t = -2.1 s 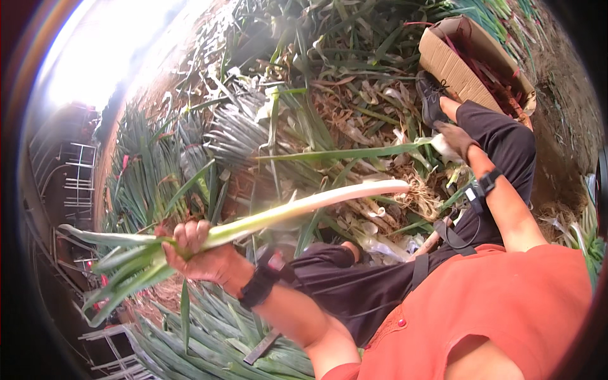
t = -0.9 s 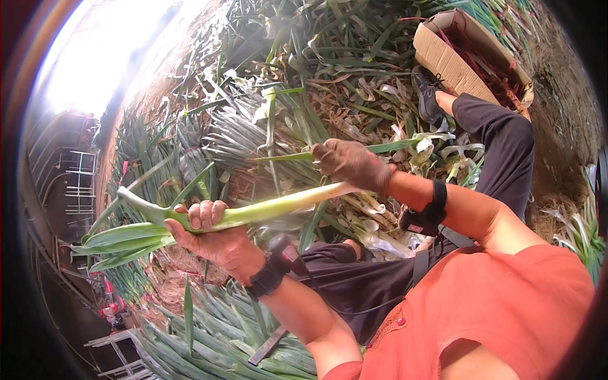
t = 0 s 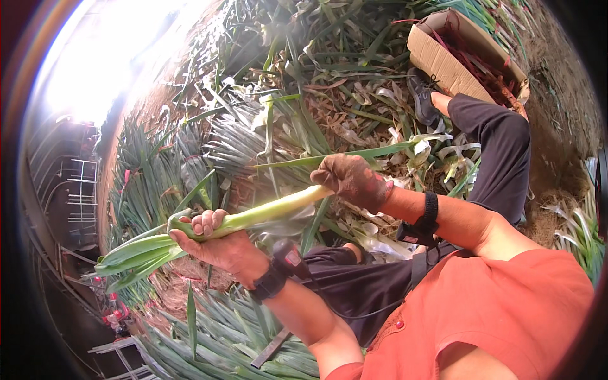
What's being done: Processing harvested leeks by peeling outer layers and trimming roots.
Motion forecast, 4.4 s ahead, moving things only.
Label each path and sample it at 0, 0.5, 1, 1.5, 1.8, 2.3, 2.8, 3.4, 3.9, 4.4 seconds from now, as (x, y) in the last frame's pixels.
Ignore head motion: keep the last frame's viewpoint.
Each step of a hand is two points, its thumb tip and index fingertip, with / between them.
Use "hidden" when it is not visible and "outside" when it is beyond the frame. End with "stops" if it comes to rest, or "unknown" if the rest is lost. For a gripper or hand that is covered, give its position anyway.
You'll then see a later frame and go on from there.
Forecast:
long leek with curved white stem: (252, 217) (255, 212) (266, 213) (256, 211) (253, 217) (282, 192) (540, 109) (561, 307) hidden hidden
left hand: (172, 233)/(181, 219) (172, 229)/(180, 216) (167, 246)/(174, 233) (170, 232)/(180, 221) (164, 247)/(172, 237) (197, 183)/(207, 180) (281, 145)/(286, 134) (297, 147)/(302, 142) (269, 161)/(279, 153) (234, 208)/(246, 197)
right hand: (320, 176)/(323, 176) (321, 183)/(319, 175) (427, 120)/(424, 122) (330, 170)/(320, 136) (381, 169)/(377, 162) (338, 198)/(329, 176) (539, 112)/(533, 101) (559, 291)/(560, 295) (561, 152)/(554, 146) (364, 192)/(369, 186)

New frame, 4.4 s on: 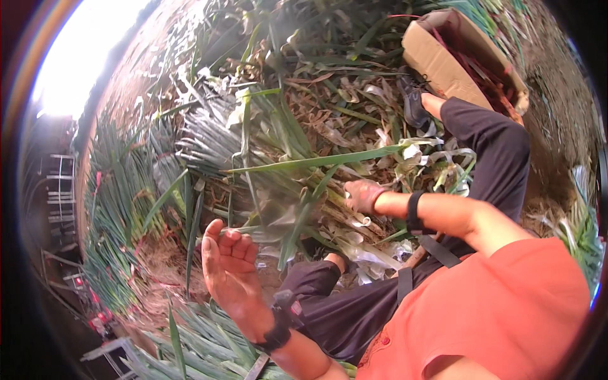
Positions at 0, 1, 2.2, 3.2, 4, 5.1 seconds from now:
thick leek with fanned leaves: (309, 180) (320, 178) (323, 178) (313, 170) (312, 185) (312, 184)
long green leek leaf: (328, 161) (261, 122) hidden hidden hidden hidden
left hand: (203, 244)/(216, 227) (284, 189)/(290, 188) (300, 172)/(308, 168) (353, 193)/(357, 188) (285, 172)/(297, 170) (312, 186)/(310, 183)
right hand: (346, 203)/(351, 195) (360, 199)/(357, 207) (390, 185)/(394, 169) (381, 204)/(381, 213) (394, 227)/(395, 212) (396, 229)/(391, 224)

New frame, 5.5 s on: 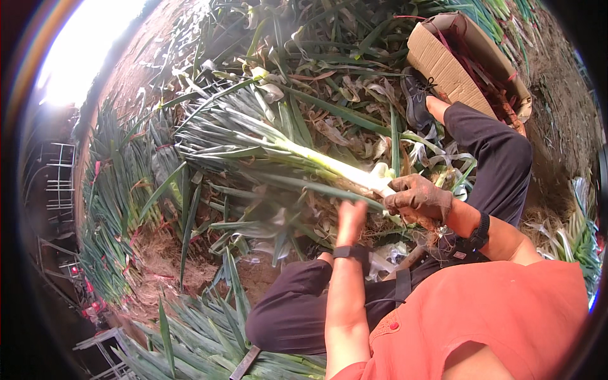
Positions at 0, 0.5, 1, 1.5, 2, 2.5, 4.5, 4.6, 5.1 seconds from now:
thick leek with fanned leaves: (318, 160) (318, 172) (313, 175) (328, 151) (318, 171) (314, 173) (315, 178) (312, 179) (316, 174)
left hand: (361, 196)/(361, 194) (316, 174)/(318, 175) (318, 174)/(315, 176) (414, 187)/(416, 180) (338, 184)/(341, 185) (346, 184)/(345, 184) (340, 193)/(342, 191) stops
right hand: (389, 206)/(389, 204) (391, 224)/(392, 216) (390, 226)/(390, 219) (381, 192)/(380, 197) (367, 211)/(376, 217) (345, 182)/(358, 175) (386, 163)/(387, 156) (384, 166)/(389, 156) (348, 190)/(349, 187)

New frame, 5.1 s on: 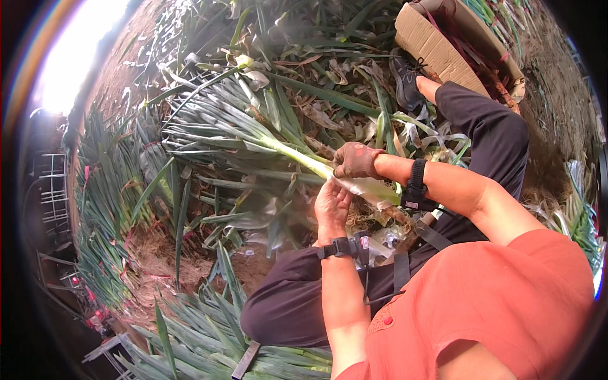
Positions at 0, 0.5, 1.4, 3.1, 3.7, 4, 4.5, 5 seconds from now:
thick leek with fanned leaves: (304, 160) (305, 158) (305, 167) (287, 155) (289, 166) (300, 154) stops
left hand: (329, 177)/(335, 175) (324, 168)/(330, 166) (314, 168)/(315, 168) (292, 158)/(293, 157) (309, 169)/(312, 168) (307, 164)/(315, 158) stops
right hand: (338, 174)/(340, 171) (346, 180)/(341, 158) (415, 212)/(427, 206) (411, 134)/(406, 102) (370, 139)/(361, 142) (379, 160)/(382, 147) (338, 171)/(345, 177) (334, 169)/(333, 170)

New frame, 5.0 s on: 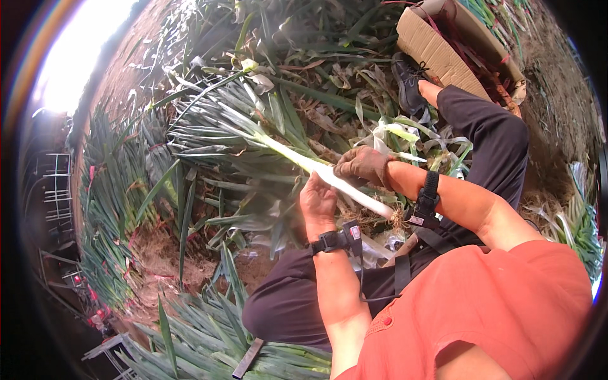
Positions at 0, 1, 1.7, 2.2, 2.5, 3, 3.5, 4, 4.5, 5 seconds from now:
thick leek with fanned leaves: (304, 161) (301, 170) (309, 166) (311, 165) (313, 161) (307, 174) (321, 162) (326, 158) (327, 163) (329, 165)
left hand: (313, 169)/(320, 164) (306, 174)/(314, 167) (317, 165)/(316, 168) (328, 166)/(332, 165) (330, 164)/(335, 163) (329, 173)/(330, 175) (360, 173)/(357, 178) (324, 165)/(332, 168) stops
right hand: (336, 171)/(336, 173) (357, 149)/(351, 155) (359, 200)/(363, 188) (365, 188)/(366, 186) (362, 190)/(363, 190) (386, 172)/(379, 168) (353, 178)/(343, 170) (361, 183)/(346, 173) (369, 195)/(357, 182) (370, 199)/(360, 187)

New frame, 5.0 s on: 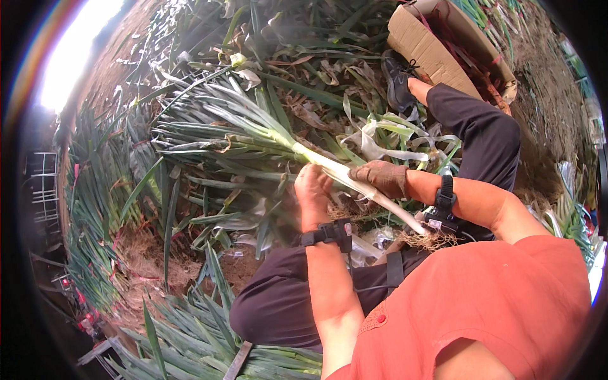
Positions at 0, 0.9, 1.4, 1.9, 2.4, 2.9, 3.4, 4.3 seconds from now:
thick leek with fanned leaves: (318, 160) (491, 77) hidden (558, 297) (560, 244) hidden hidden hidden
leek with dry brown skin: hidden hidden hidden hidden hidden (299, 155) (284, 144) (298, 173)
left hand: (315, 164)/(319, 163) (342, 110)/(339, 88) (406, 159)/(404, 161) (376, 171)/(359, 153) (356, 151)/(348, 146) (229, 193)/(237, 183) (214, 229)/(224, 213) (302, 171)/(300, 165)
right hand: (360, 196)/(350, 184) (351, 87)/(341, 92) unknown

